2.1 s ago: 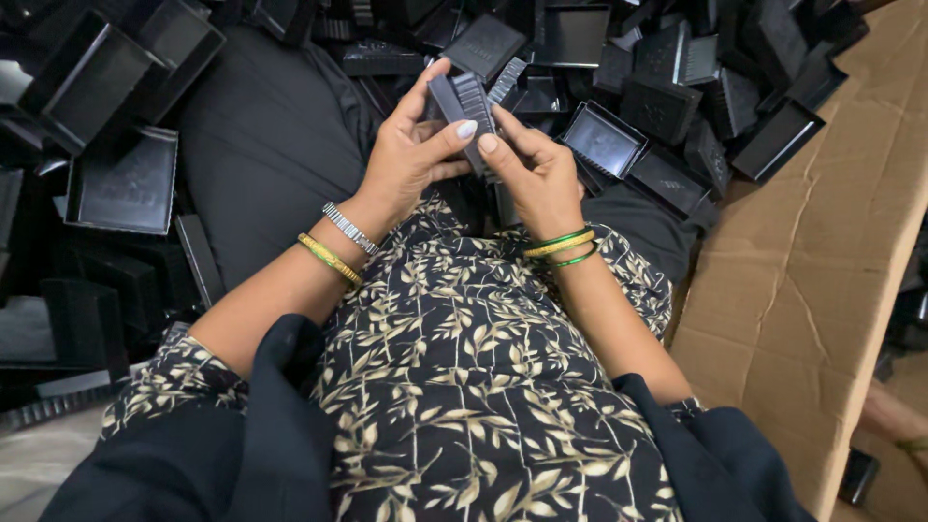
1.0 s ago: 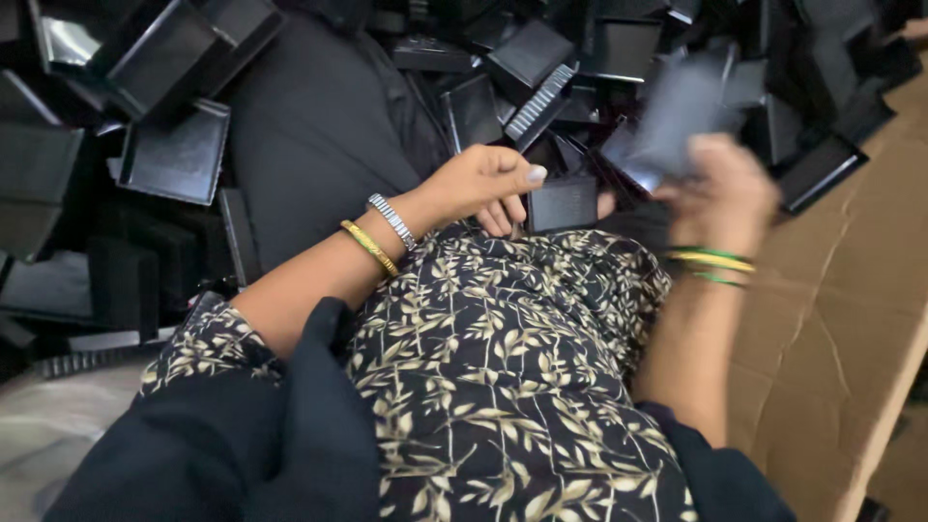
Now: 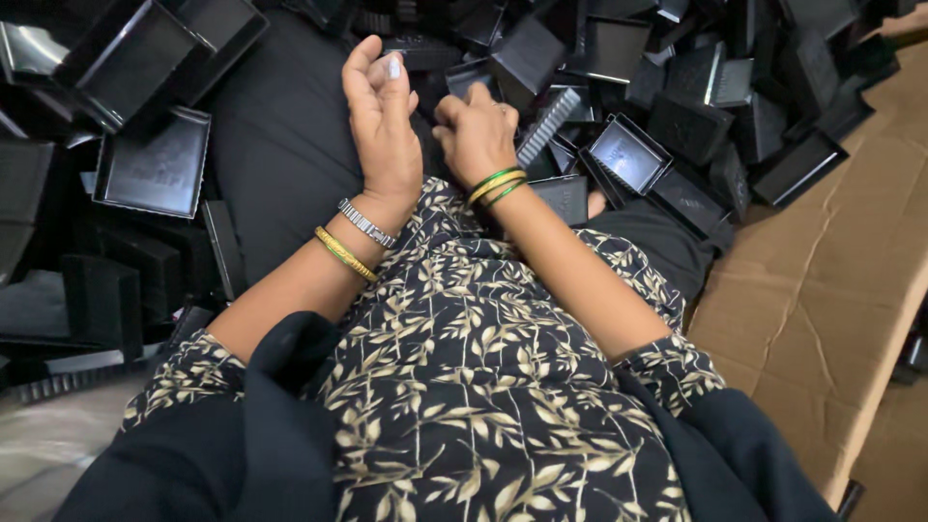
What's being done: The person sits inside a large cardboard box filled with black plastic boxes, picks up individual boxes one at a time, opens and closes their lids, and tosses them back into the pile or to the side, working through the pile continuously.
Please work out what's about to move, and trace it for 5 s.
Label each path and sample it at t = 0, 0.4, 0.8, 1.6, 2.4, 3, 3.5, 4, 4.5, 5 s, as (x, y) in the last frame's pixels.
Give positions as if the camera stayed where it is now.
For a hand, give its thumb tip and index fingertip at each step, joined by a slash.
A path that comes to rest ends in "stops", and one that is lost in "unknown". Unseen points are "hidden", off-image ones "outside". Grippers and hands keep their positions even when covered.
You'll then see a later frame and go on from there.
black plastic box base: (471, 81) (476, 94) (433, 123) (466, 135) (495, 136) hidden hidden hidden hidden hidden
black ribbed box lid: hidden hidden (490, 113) (491, 132) (510, 119) hidden hidden hidden hidden hidden
black ribbed box lid: hidden hidden hidden hidden hidden (476, 137) (506, 130) (556, 127) (639, 129) (638, 132)
left hand: (393, 73)/(378, 44) (419, 84)/(393, 48) (409, 80)/(427, 71) (460, 112)/(474, 83) (455, 108)/(476, 108) (386, 79)/(399, 64) (409, 81)/(417, 71) (446, 112)/(454, 110) (476, 200)/(480, 192) (467, 175)/(466, 143)
right hand: (438, 133)/(442, 119) (505, 126)/(505, 128) (474, 158)/(477, 146) (512, 154)/(508, 125) (513, 163)/(509, 143) (709, 109)/(713, 108) (494, 162)/(538, 102) (584, 143)/(577, 125) (628, 133)/(691, 118) (615, 135)/(666, 109)

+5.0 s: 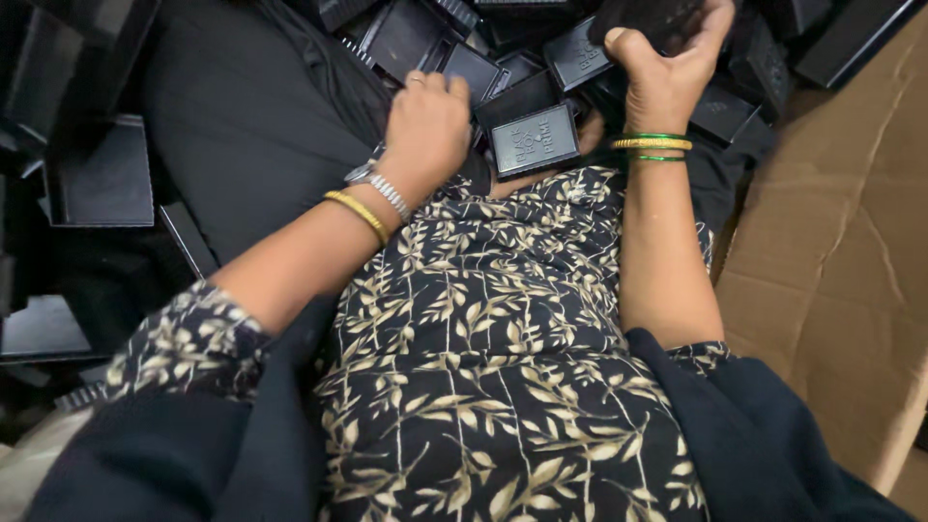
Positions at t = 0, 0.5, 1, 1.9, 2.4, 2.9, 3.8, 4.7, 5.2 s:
black ribbed box lid: (652, 22) (698, 12) (666, 10) (482, 44) (482, 49) (499, 26) (486, 73) (481, 39) (514, 23)
black plastic box base: (471, 75) (482, 77) (460, 60) (448, 50) (455, 45) (443, 37) (463, 69) (481, 79) (503, 48)
left hand: (456, 122)/(448, 84) (467, 131)/(466, 41) (454, 113)/(467, 66) (450, 50)/(442, 37) (462, 58)/outside (437, 34)/outside (469, 81)/(459, 7) (456, 82)/(451, 42) (476, 98)/(479, 56)
right hand: (621, 33)/outside (637, 28)/outside (608, 40)/outside (491, 100)/(498, 7) (478, 97)/(483, 25) (491, 80)/(501, 13) (462, 113)/(486, 22) (487, 93)/(492, 33) (500, 91)/(510, 37)

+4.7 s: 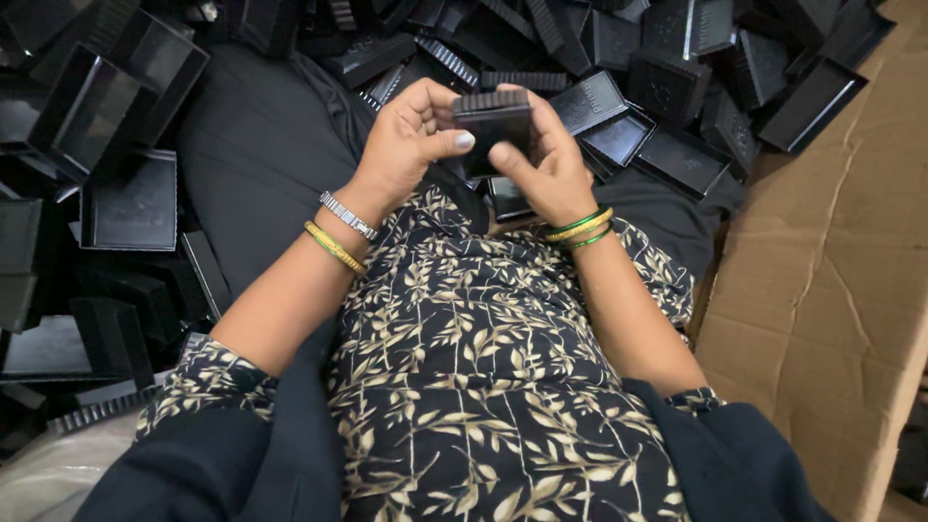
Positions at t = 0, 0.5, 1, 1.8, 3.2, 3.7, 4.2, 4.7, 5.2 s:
black ribbed box lid: (490, 104) (518, 93) hidden hidden hidden hidden hidden hidden hidden
black plastic box base: (490, 138) (509, 112) hidden hidden hidden hidden hidden hidden hidden
black plastic box base: hidden hidden (473, 145) (479, 123) (476, 117) (477, 115) (500, 126) (499, 166) hidden
left hand: (467, 138)/(464, 105) (482, 153)/(485, 117) (406, 66)/(417, 64) (471, 103)/(489, 101) (470, 112)/(468, 52) (485, 135)/(479, 68) (471, 113)/(484, 65) (477, 121)/(481, 83) (424, 75)/(436, 79)
right hand: (495, 150)/(500, 100) (506, 148)/(516, 104) (829, 38)/(834, 31) (501, 100)/(498, 82) (516, 125)/(509, 103) (476, 167)/(496, 95) (514, 155)/(509, 96) (539, 132)/(546, 105) (657, 108)/(665, 98)

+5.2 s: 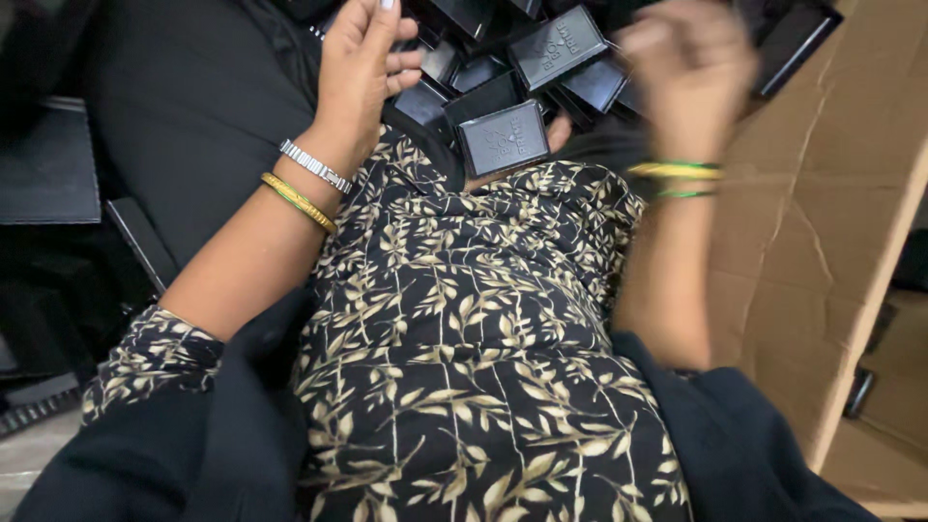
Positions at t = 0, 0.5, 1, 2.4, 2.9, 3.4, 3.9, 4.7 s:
black embossed box lid: (503, 138) (526, 79) (652, 42) (598, 50) (557, 44) (548, 49) (537, 58) (481, 63)
black plastic box tray: hidden hidden hidden (455, 74) outside outside stops
left hand: (389, 1)/(401, 8) (400, 20)/(404, 18) (407, 36)/(406, 26) (408, 31)/(454, 67) outside (400, 12)/(446, 74) (427, 52)/(458, 80) (462, 81)/(457, 21)
right hand: (646, 42)/(656, 30) (485, 131)/(501, 43) (584, 58)/(651, 41) (490, 144)/(510, 71) (503, 99)/(550, 64) (513, 108)/(550, 70) (479, 135)/(510, 59) (458, 120)/(474, 62)

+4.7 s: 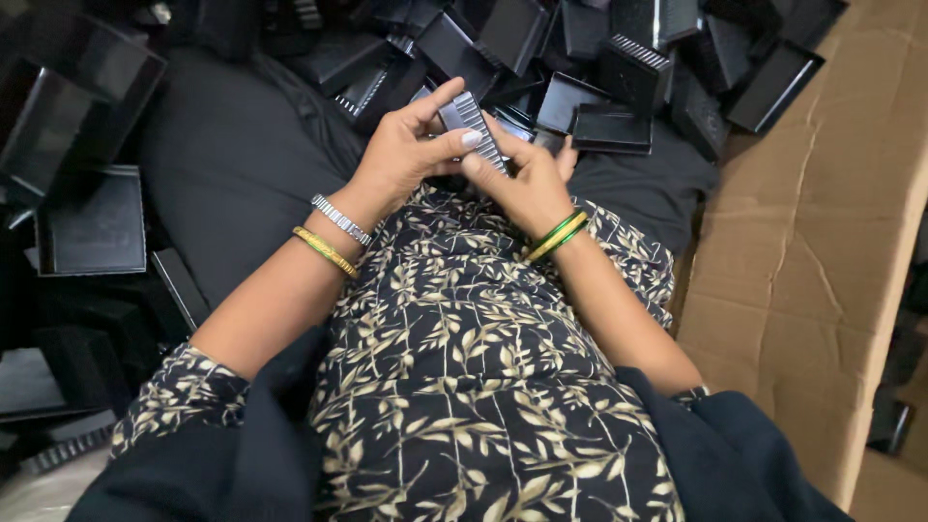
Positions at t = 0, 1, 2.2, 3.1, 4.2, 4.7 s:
black plastic box base: (612, 129) (611, 124) (476, 118) (470, 113) hidden hidden
black ribbed box lid: hidden hidden (584, 74) (464, 114) hidden hidden
left hand: (466, 136)/(460, 84) (443, 112)/(463, 120) (433, 94)/(450, 68) (458, 130)/(446, 67) (440, 84)/(471, 97) (459, 96)/(478, 99)
right hand: (463, 171)/(476, 119) (609, 147)/(623, 132) (565, 101)/(566, 88) (477, 133)/(472, 90) outside (484, 34)/outside

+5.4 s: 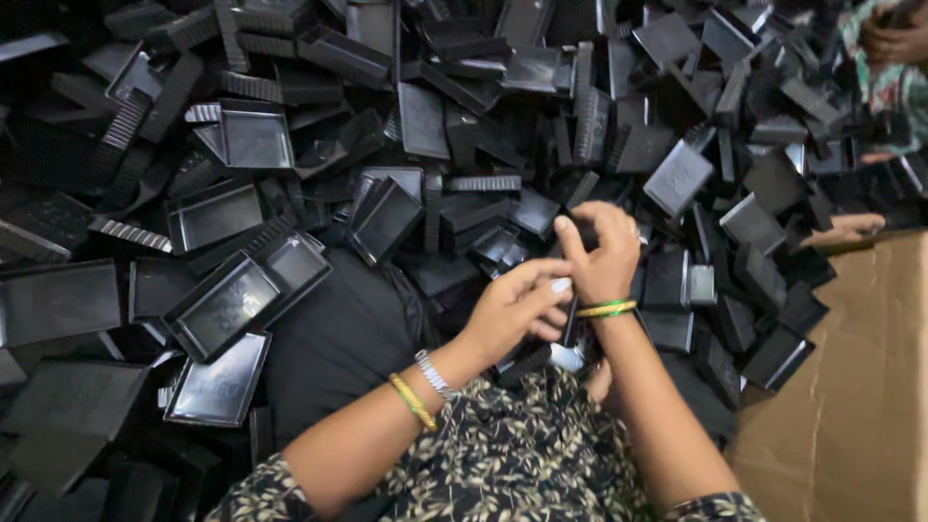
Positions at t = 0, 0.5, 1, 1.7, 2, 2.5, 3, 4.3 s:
left hand: (560, 290)/(570, 274) (524, 269)/(519, 253) (515, 261)/(515, 250) (516, 285)/(521, 262) (520, 291)/(516, 263) (521, 291)/(516, 259) (517, 286)/(510, 245) (496, 371)/(501, 327)
right hand: (562, 223)/(578, 218) outside outside (534, 57)/(545, 45) unknown

